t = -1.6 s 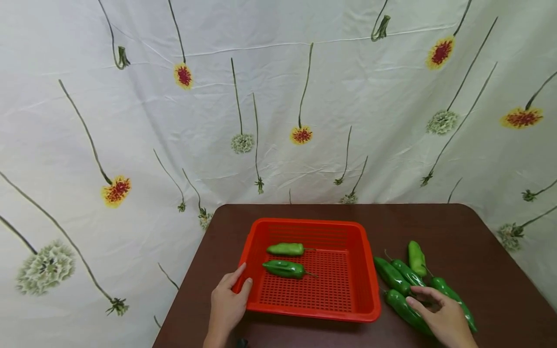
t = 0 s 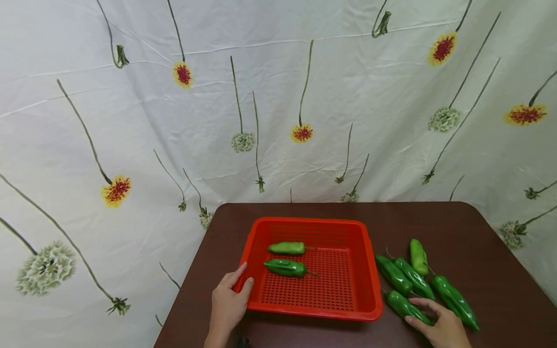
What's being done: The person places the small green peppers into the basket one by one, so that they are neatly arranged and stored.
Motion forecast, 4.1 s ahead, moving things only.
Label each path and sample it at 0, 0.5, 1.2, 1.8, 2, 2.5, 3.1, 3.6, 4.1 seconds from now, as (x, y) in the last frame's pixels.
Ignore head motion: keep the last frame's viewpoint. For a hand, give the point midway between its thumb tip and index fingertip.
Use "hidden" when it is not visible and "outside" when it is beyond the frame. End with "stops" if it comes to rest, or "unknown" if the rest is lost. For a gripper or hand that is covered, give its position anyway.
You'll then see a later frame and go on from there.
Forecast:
glossy dark green pepper: (407, 309) (408, 309) (415, 282) (413, 253) (404, 244) (378, 242) (347, 236) (319, 239) (302, 245)
right hand: (392, 308) (393, 305) (404, 280) (400, 251) (392, 243) (365, 243) (336, 236) (308, 239) (291, 246)

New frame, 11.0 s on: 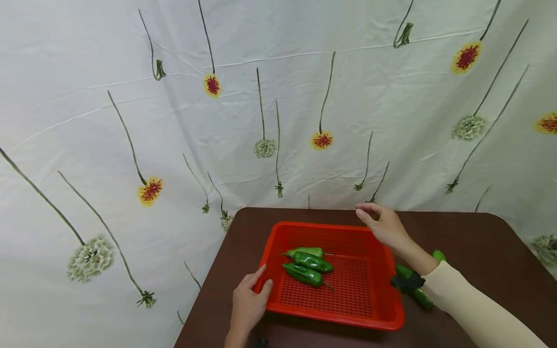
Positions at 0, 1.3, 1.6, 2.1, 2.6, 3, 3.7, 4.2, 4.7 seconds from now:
pointed dark green pepper: (407, 274) (407, 274) (407, 274) (407, 274) (415, 284) (414, 286) (414, 287) (416, 287) (417, 279)
right hand: (345, 209) (420, 242) (414, 260) (404, 274) (400, 284) (398, 290) (397, 290) (399, 289) (406, 282)

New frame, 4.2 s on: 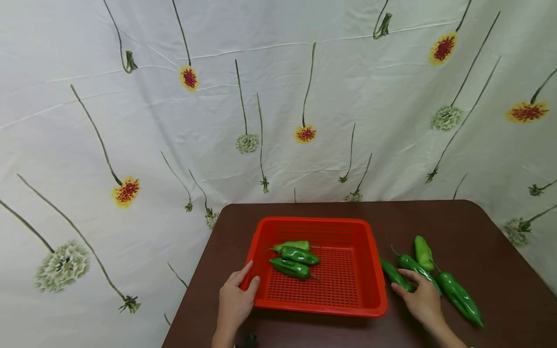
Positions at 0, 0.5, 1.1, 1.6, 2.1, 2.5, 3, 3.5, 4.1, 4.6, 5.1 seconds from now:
pointed dark green pepper: (398, 276) (399, 268) (409, 240) (396, 225) (372, 212) (350, 212) (323, 221) (308, 224) (296, 234) (291, 240) (292, 244)
right hand: (382, 277) (389, 270) (400, 244) (388, 228) (363, 216) (342, 216) (317, 225) (302, 227) (290, 235) (285, 241) (284, 245)

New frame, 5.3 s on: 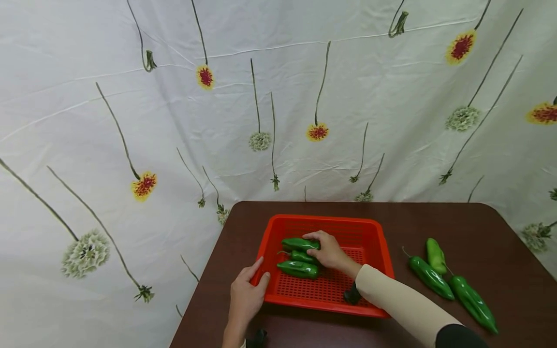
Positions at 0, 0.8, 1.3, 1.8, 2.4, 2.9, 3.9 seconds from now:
right hand: (293, 244) (292, 246) (292, 247) (293, 246) (293, 245) (293, 238) (316, 213)

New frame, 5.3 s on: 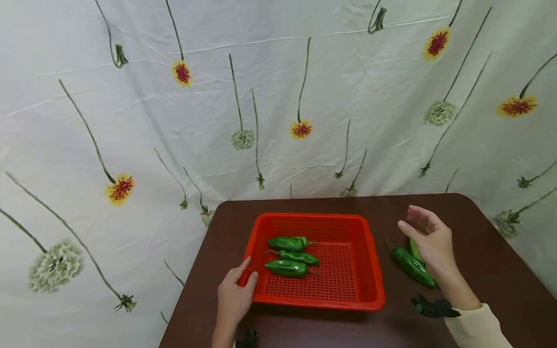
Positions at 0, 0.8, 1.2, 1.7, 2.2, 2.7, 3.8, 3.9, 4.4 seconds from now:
long dark green pepper: (452, 288) (452, 288) (452, 288) (452, 288) (451, 285) (452, 285) (456, 280) (458, 277) (455, 249)
right hand: (391, 215) (436, 253) (447, 268) (440, 274) (437, 279) (439, 281) (445, 276) (447, 272) (444, 246)

